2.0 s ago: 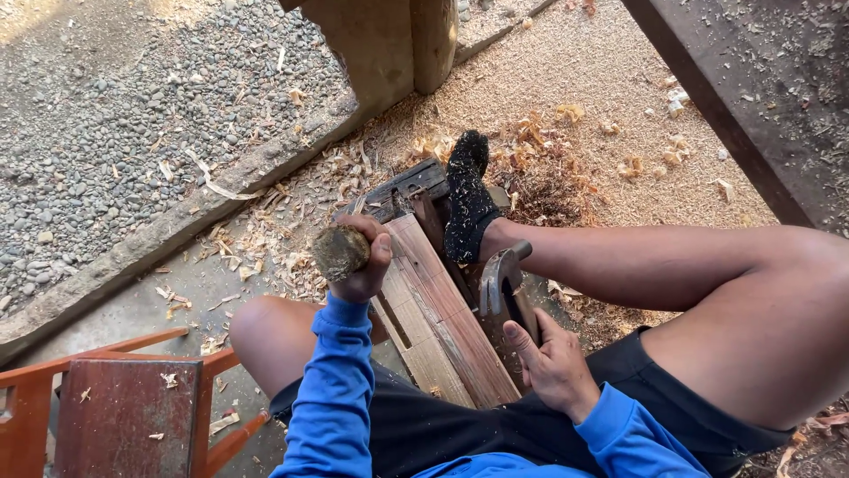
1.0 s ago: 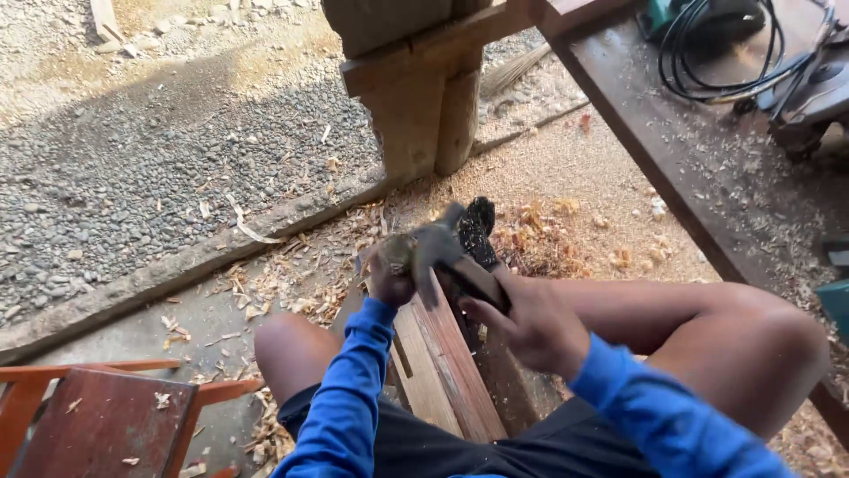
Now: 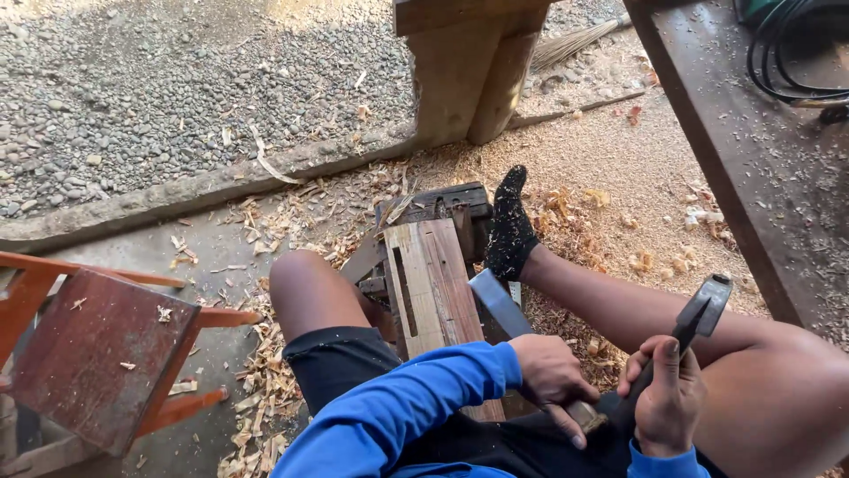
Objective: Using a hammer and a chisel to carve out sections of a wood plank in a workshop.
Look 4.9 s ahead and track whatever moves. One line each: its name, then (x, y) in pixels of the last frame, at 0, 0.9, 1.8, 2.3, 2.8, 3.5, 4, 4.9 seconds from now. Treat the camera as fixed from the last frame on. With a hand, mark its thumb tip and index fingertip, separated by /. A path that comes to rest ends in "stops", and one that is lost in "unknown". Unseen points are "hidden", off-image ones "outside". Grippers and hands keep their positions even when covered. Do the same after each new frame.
claw hammer with black handle: (674, 348) (653, 329) (621, 320) (613, 314) (600, 313) (538, 321) (530, 322) (525, 322)
wide-blade chisel with wooden handle: (531, 348) (503, 357) (518, 366) (504, 358) stops
narrow chisel with wooden handle: (467, 246) (467, 246) (467, 246) (463, 219) (458, 190) (400, 258) (414, 244) (430, 256)
left hand: (576, 443)/(570, 398) (536, 426)/(522, 403) (552, 421)/(549, 419) (490, 221)/(483, 215) (466, 179)/(446, 169) (323, 232)/(366, 204) (415, 226)/(421, 217) (448, 242)/(442, 244)
right hand: (673, 344)/(648, 349) (652, 329)/(627, 338) (617, 325)/(599, 338) (609, 318)/(591, 332) (595, 316)/(580, 331) (538, 321)/(528, 339) (526, 323)/(519, 336) (521, 325)/(516, 342)

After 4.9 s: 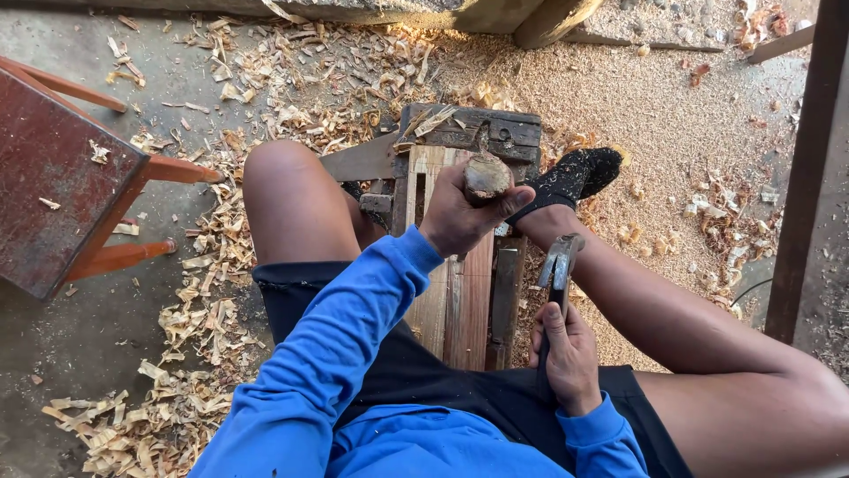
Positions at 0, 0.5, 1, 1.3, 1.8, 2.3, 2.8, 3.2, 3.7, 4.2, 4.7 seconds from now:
claw hammer with black handle: (556, 303) (606, 273) (544, 163) (587, 19) (750, 40) (694, 127) (578, 55) (656, 251) (600, 295) (627, 267) (523, 184)
narrow chisel with wooden handle: (479, 197) (486, 195) (477, 191) (472, 179) (467, 177) (488, 181) (483, 170) (500, 309) (482, 194) (482, 195) (466, 191)
left hand: (528, 198)/(513, 195) (531, 196)/(513, 193) (516, 172)/(510, 167) (516, 156)/(511, 161) (501, 127)/(493, 142) (539, 164)/(535, 151) (517, 126)/(508, 139) (526, 318)/(533, 298) (523, 178)/(504, 193) (526, 179)/(512, 188) (495, 179)/(489, 181)
right hand: (554, 306)/(536, 318) (610, 281)/(591, 284) (541, 178)/(570, 179) (545, 191)/(560, 183) (709, 61)/(673, 105) (647, 154)/(623, 163) (545, 95)/(565, 116) (637, 252)/(621, 271) (595, 299)/(578, 307) (627, 278)/(610, 277) (525, 215)/(561, 196)

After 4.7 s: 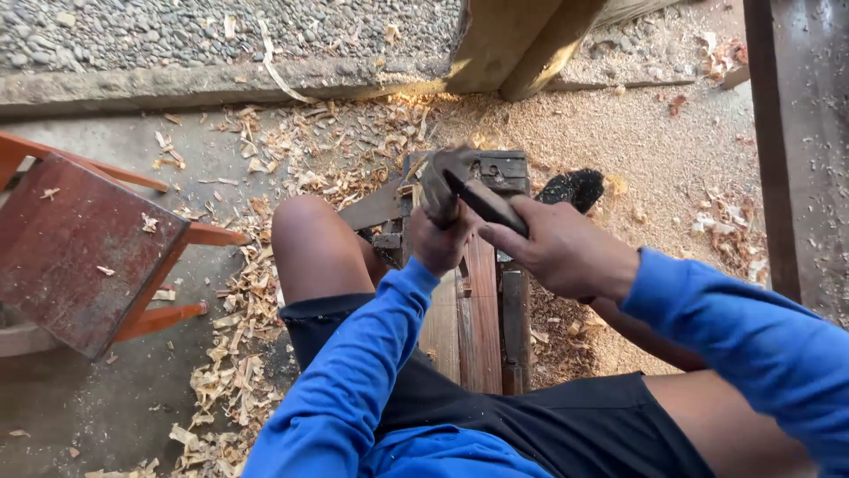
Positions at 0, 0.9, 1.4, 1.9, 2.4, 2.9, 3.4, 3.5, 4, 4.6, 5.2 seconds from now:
claw hammer with black handle: (488, 203) (515, 84) (492, 153) (605, 246) (597, 317) (586, 311) (783, 204) (669, 135) (653, 60) (493, 157) (582, 300)
narrow chisel with wooden handle: (447, 219) (456, 200) (454, 194) (506, 320) (464, 219) (470, 218) (467, 205) (471, 200) (472, 194) (455, 193) (451, 266)
left hand: (474, 208)/(469, 212) (480, 175)/(476, 187) (476, 170)/(473, 183) (528, 290)/(518, 290) (502, 203)/(485, 219) (506, 203)/(494, 218) (505, 189)/(497, 194) (506, 187)/(499, 189) (502, 178)/(494, 189) (478, 176)/(474, 183) (488, 281)/(490, 276)
right hand: (493, 227)/(522, 210) (501, 126)/(511, 127) (502, 149)/(513, 150) (590, 254)/(586, 259) (587, 316)/(584, 316) (573, 306)/(570, 305) (678, 183)/(669, 158) (599, 199)/(602, 176) (545, 170)/(535, 151) (512, 148)/(519, 134) (564, 297)/(560, 310)

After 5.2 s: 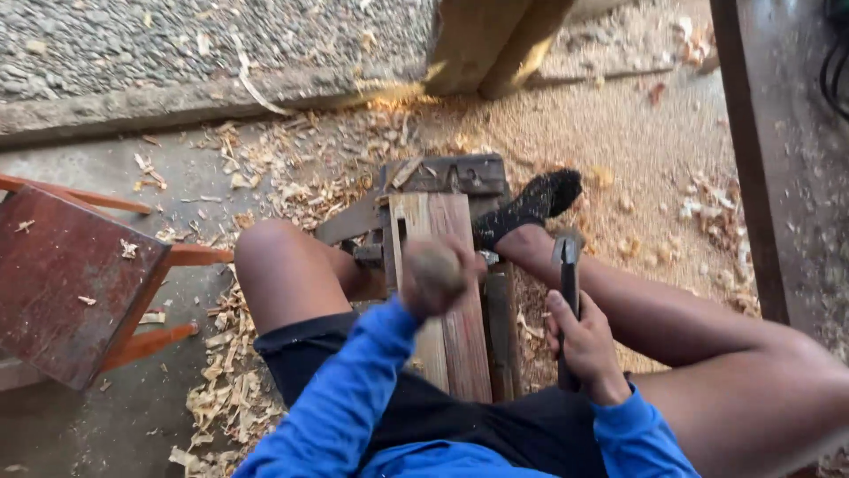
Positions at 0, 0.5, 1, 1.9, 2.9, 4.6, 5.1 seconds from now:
claw hammer with black handle: (569, 303) (555, 310) (778, 147) (475, 125) (510, 41) (579, 230) (578, 265)
narrow chisel with wooden handle: (438, 274) (444, 230) (436, 236) (439, 203) (442, 214) (497, 293) (466, 319)
left hand: (475, 287)/(478, 282) (477, 216)/(469, 224) (468, 220)/(463, 224) (461, 182)/(459, 189) (461, 182)/(459, 193) (506, 280)/(510, 282) unknown
right hand: (551, 301)/(548, 314) (540, 304)/(537, 314) (617, 222)/(626, 210) (472, 161)/(499, 149) (479, 109)/(500, 126) (552, 266)/(561, 271) unknown

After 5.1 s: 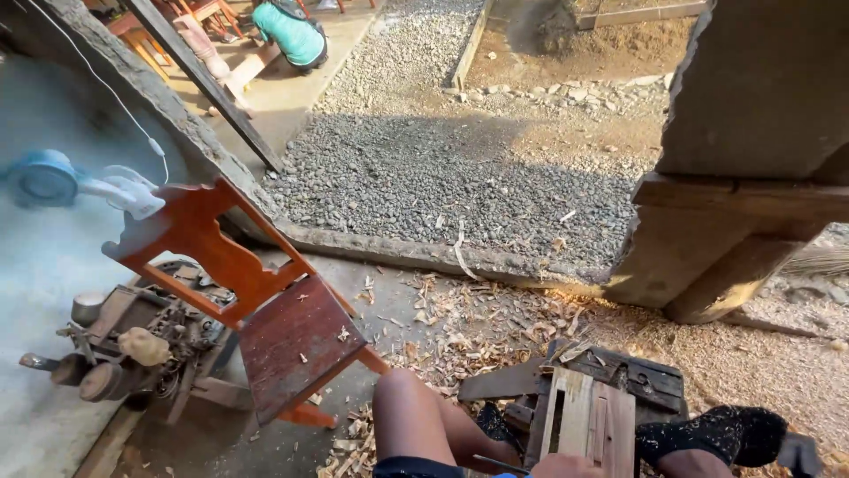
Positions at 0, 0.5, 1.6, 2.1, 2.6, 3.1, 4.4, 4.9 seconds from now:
claw hammer with black handle: outside outside outside outside outside outside (696, 339) (787, 271)
narrow chisel with wooden handle: outside outside (552, 454) (570, 448) outside (582, 379) (575, 385) (585, 368)

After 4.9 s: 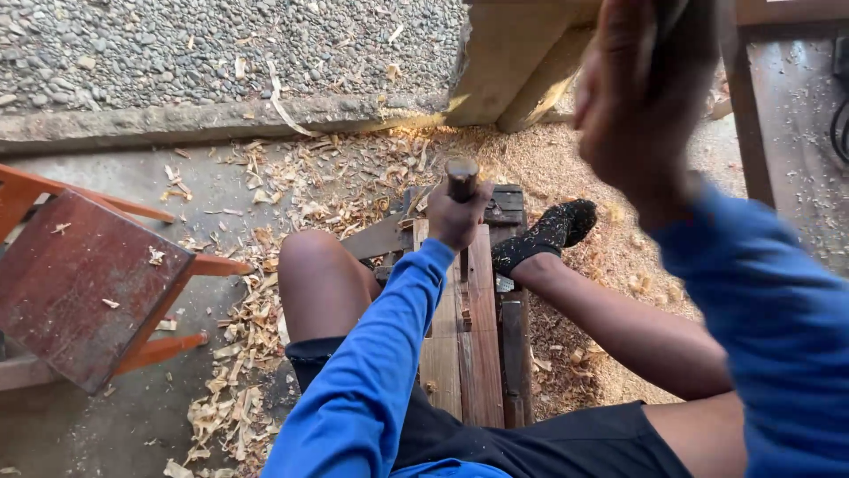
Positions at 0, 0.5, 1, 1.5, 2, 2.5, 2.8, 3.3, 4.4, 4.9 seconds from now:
claw hammer with black handle: (670, 40) (603, 17) (590, 235) (599, 312) (592, 277) (528, 196) (655, 58) (603, 56) (595, 349) (583, 308)
narrow chisel with wooden handle: (462, 206) (464, 209) (483, 292) (461, 219) (467, 218) (472, 213) (474, 203) (467, 206) (459, 216) (466, 209)
left hand: (490, 185)/(483, 196) (490, 178)/(483, 187) (505, 262)/(497, 271) (496, 200)/(487, 216) (500, 200)/(493, 210) (500, 195)/(495, 196) (504, 186)/(497, 189) (495, 178)/(488, 193) (494, 199)/(485, 211) (497, 193)/(492, 199)
right hand: (530, 137)/(548, 137) (525, 98)/(530, 89) (572, 243)/(577, 239) (582, 309)/(576, 302) (585, 279)/(582, 271) (515, 204)/(547, 201) (499, 211)/(529, 208) (540, 70)/(542, 73) (570, 348)/(576, 352) (566, 311)/(570, 314)

